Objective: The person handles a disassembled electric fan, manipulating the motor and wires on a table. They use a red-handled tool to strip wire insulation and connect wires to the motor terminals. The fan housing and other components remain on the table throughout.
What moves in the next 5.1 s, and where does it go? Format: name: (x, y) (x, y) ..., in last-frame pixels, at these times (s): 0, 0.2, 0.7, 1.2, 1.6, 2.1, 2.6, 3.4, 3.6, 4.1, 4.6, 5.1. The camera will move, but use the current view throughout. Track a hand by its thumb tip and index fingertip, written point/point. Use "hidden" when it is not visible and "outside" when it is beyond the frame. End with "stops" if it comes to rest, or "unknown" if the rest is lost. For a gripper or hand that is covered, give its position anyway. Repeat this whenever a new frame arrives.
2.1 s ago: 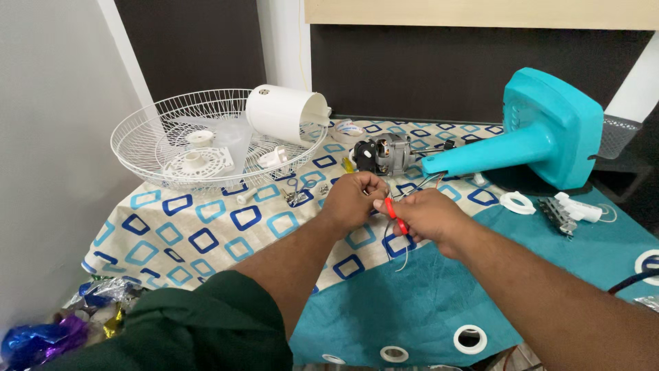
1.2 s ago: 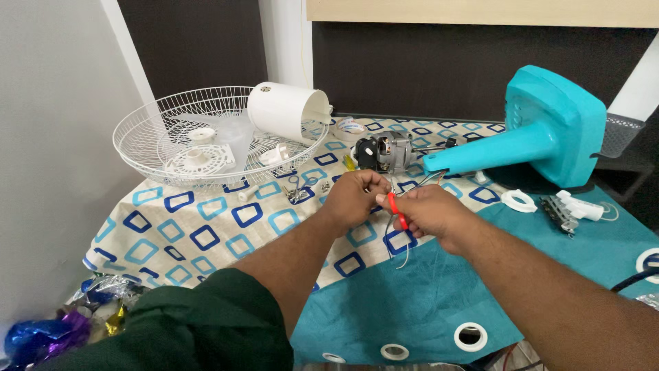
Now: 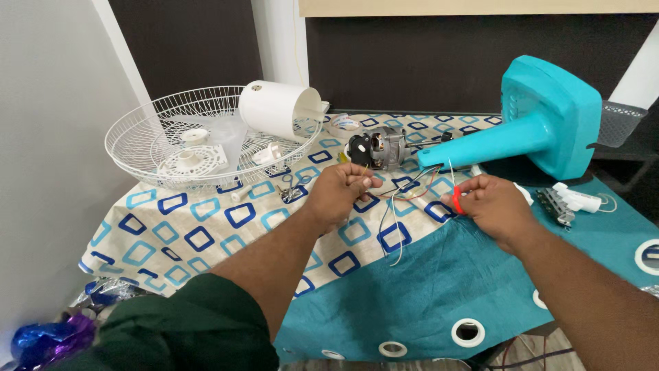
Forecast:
red-handled scissors: (456, 194) (464, 188) (463, 192) (462, 191) (461, 190) (434, 195) (392, 213) (390, 215) (389, 214) (390, 215) (389, 212) (388, 209)
left hand: (372, 179)/(376, 177) (368, 170)/(373, 177) (364, 172)/(368, 176) (357, 170)/(362, 174) (363, 176)/(368, 179) (373, 186)/(378, 189) (383, 188)/(385, 189) stops
right hand: (452, 198)/(454, 192) (451, 195)/(454, 192) (451, 195)/(453, 194) (450, 195)/(452, 193) (450, 197)/(452, 194) (421, 199)/(425, 204) (379, 213)/(388, 225) (377, 215)/(386, 228) (376, 212)/(389, 229) (373, 214)/(391, 232) (376, 212)/(389, 226) (375, 206)/(390, 224)

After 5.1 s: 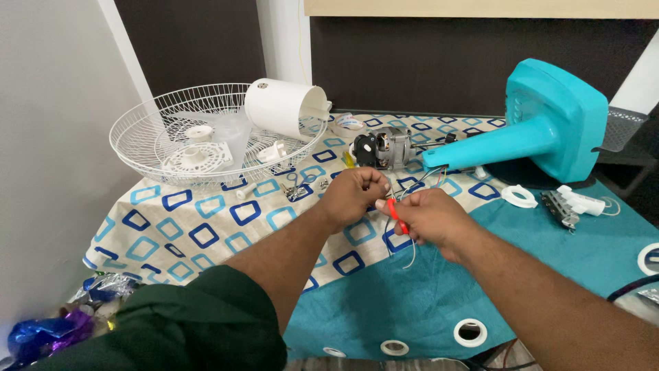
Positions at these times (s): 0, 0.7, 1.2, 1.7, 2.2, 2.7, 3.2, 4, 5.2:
red-handled scissors: (393, 209) (394, 209) (393, 210) (393, 208) (395, 208) (408, 200) (463, 206) (455, 221) (261, 203)
left hand: (387, 187)/(388, 191) (386, 188)/(387, 189) (385, 190)/(386, 190) (387, 189)/(388, 190) (385, 188)/(387, 189) (386, 182)/(389, 188) (378, 176)/(385, 179) (389, 167)/(377, 160) (281, 201)/(254, 197)
right hand: (380, 205)/(395, 223) (381, 205)/(397, 222) (387, 214)/(397, 218) (387, 212)/(399, 218) (387, 210)/(398, 216) (394, 201)/(407, 210) (457, 207)/(464, 206) (443, 230)/(453, 224) (432, 217)/(429, 209)

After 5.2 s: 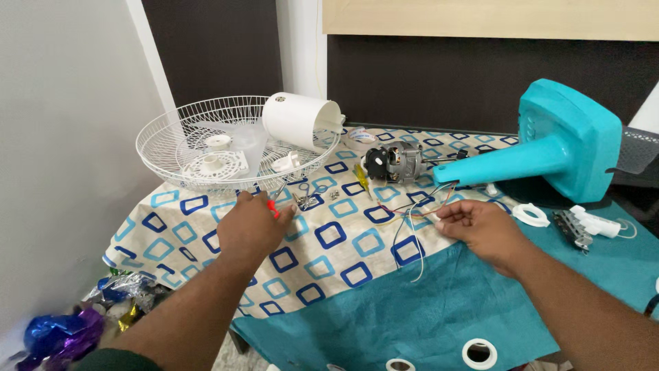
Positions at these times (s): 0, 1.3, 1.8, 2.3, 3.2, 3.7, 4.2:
red-handled scissors: (274, 208) (291, 199) (286, 207) (296, 201) (286, 204) stops
left hand: (293, 207)/(267, 202) (304, 206)/(293, 187) (299, 209)/(282, 197) (306, 208)/(294, 194) (417, 268)/(434, 261) (413, 198)/(411, 196) (413, 206)/(409, 218)
right hand: (440, 227)/(437, 220) (439, 225)/(437, 220) (439, 225)/(437, 220) (438, 225)/(437, 221) (436, 249)/(432, 233) (433, 238)/(430, 228) (418, 200)/(414, 187)

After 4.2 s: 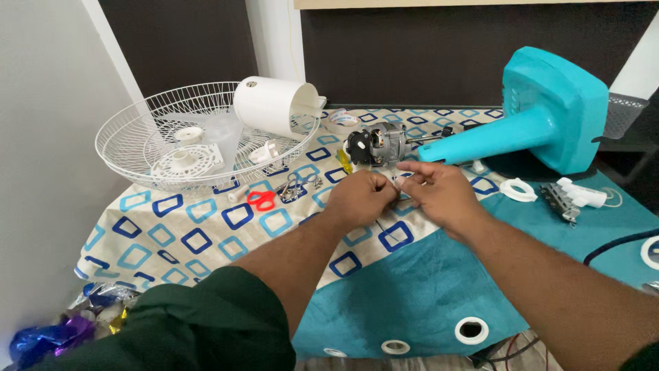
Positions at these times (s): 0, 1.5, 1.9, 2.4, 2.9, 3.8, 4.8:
bundle of coloured wires: (396, 188) (387, 197) (386, 198) (384, 197) (382, 198) (390, 196) (393, 199)
left hand: (396, 191)/(392, 204) (389, 179)/(387, 184) (387, 178)/(386, 192) (349, 154)/(353, 176) (371, 245)/(378, 238) (385, 179)/(380, 179) (371, 169)/(369, 176)
right hand: (401, 185)/(396, 171) (392, 189)/(390, 199) (392, 193)/(389, 201) (395, 198)/(394, 201) (413, 167)/(405, 208) (389, 196)/(387, 197) (393, 193)/(393, 199)

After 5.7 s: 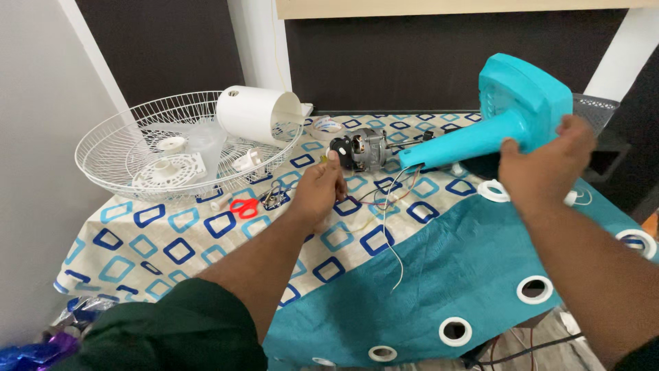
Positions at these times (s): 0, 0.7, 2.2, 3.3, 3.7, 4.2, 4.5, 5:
turquoise fan base with neck: (512, 123) (518, 113) (518, 163) (541, 156) (533, 168) (529, 180) (528, 180) (533, 185)
bundle of coloured wires: (387, 200) (387, 200) (489, 183) (546, 193) (507, 215) (481, 220) (484, 229) (520, 286)
left hand: (333, 151)/(340, 186) (343, 156)/(343, 180) (455, 200)/(431, 172) (480, 202)/(452, 171) (479, 214)/(449, 184) (471, 226)/(447, 192) (473, 228)/(448, 192) (475, 233)/(451, 196)
right hand: (511, 142)/(571, 114) (531, 139)/(551, 124) (484, 187)/(487, 200) (624, 195)/(638, 202) (554, 223)/(552, 211) (504, 222)/(509, 218) (502, 239)/(500, 227) (486, 232)/(496, 215)

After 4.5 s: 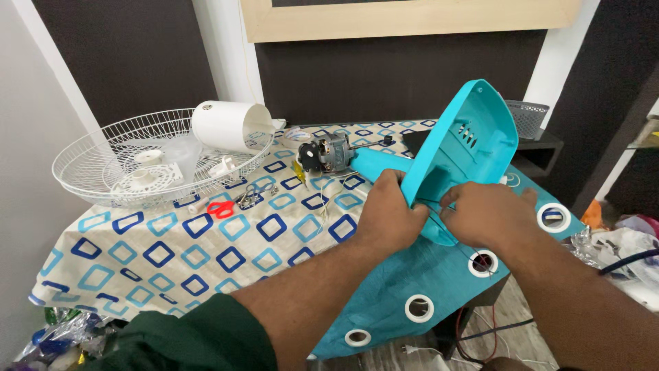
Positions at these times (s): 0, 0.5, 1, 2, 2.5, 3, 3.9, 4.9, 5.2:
turquoise fan base with neck: (453, 159) (455, 161) (465, 169) (472, 102) (443, 105) (422, 111) (408, 122) stops
bundle of coloured wires: (438, 213) (473, 263) (464, 279) (451, 215) (439, 222) (401, 231) (346, 228) (334, 213) (351, 214)
left hand: (423, 208)/(401, 181) (424, 212)/(404, 184) (422, 222)/(404, 193) (422, 131)/(417, 113) (418, 132)/(400, 121) (401, 150)/(378, 144) (274, 201)/(256, 211) (326, 219)/(339, 226) (333, 225)/(351, 232)
right hand: (449, 218)/(448, 209) (438, 215)/(446, 201) (428, 217)/(434, 212) (448, 209)/(453, 214) (445, 217)/(443, 228) (405, 229)/(407, 241) (343, 240)/(349, 252) (364, 192)/(340, 217) (361, 190)/(353, 195)

